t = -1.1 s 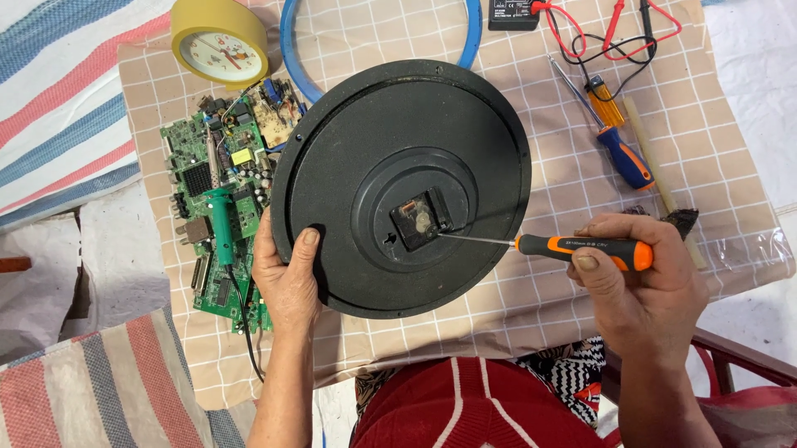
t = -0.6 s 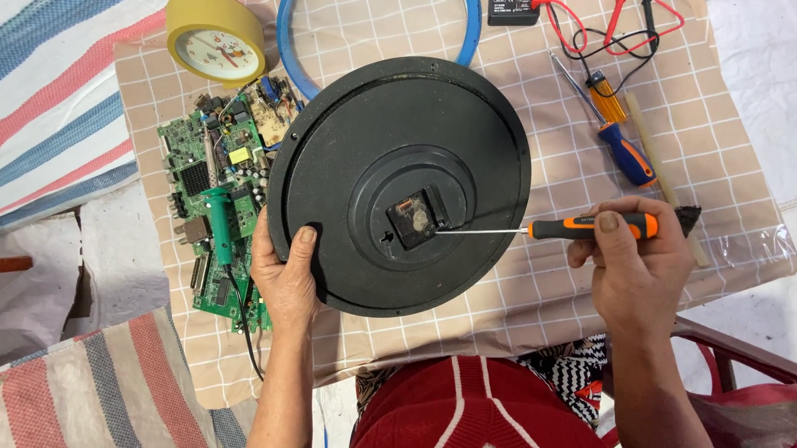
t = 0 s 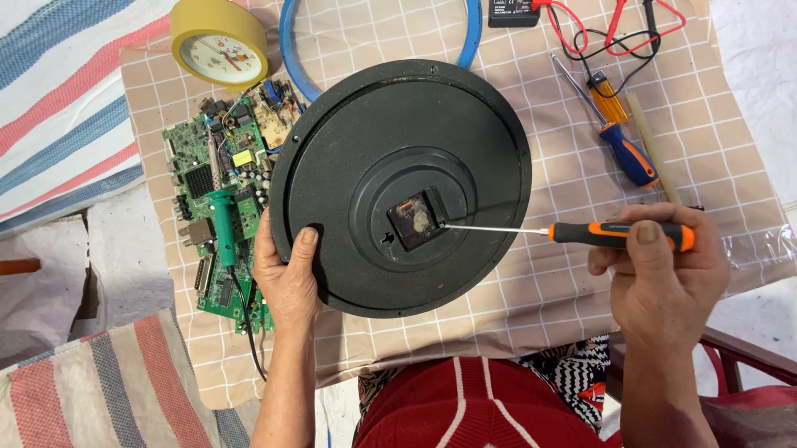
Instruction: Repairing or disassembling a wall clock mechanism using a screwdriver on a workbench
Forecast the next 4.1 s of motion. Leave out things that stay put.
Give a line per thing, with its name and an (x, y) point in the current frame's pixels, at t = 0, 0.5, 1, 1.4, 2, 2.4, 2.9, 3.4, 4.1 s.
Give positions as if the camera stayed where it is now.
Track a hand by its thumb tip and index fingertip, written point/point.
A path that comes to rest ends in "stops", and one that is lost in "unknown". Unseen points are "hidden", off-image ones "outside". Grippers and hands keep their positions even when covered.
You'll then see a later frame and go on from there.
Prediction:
orange and black screwdriver: (570, 233) (552, 216) (543, 211) (544, 211) (553, 250) (547, 258) (543, 259) (534, 269) (522, 277)
right hand: (639, 221)/(637, 217) (625, 213)/(618, 207) (613, 203)/(602, 201) (615, 202)/(604, 200) (616, 261)/(625, 243) (601, 271)/(616, 256) (594, 273)/(610, 258) (565, 293)/(595, 274) (553, 319)/(571, 294)

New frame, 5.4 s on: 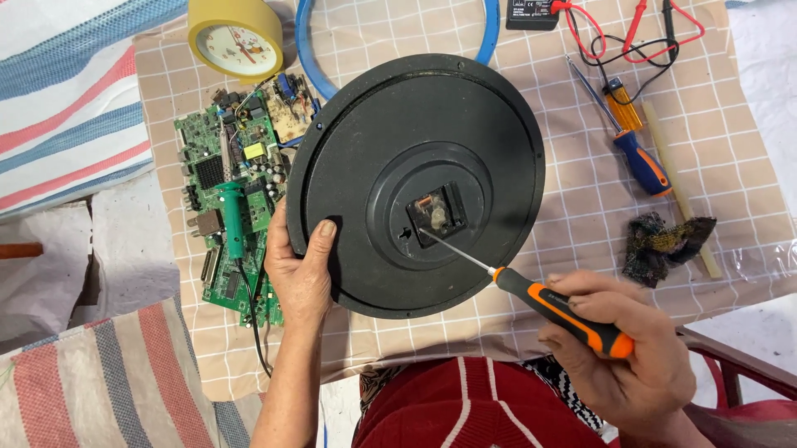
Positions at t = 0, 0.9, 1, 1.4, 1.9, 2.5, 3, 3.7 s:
orange and black screwdriver: (524, 289) (507, 292) (504, 296) (492, 307) (498, 304) (555, 267) (562, 229) (578, 269)
right hand: (550, 333)/(584, 305) (515, 338)/(538, 302) (508, 341)/(526, 305) (502, 347)/(496, 340) (507, 349)/(511, 329) (566, 299)/(587, 276) (598, 250)/(606, 229) (600, 278)/(618, 267)

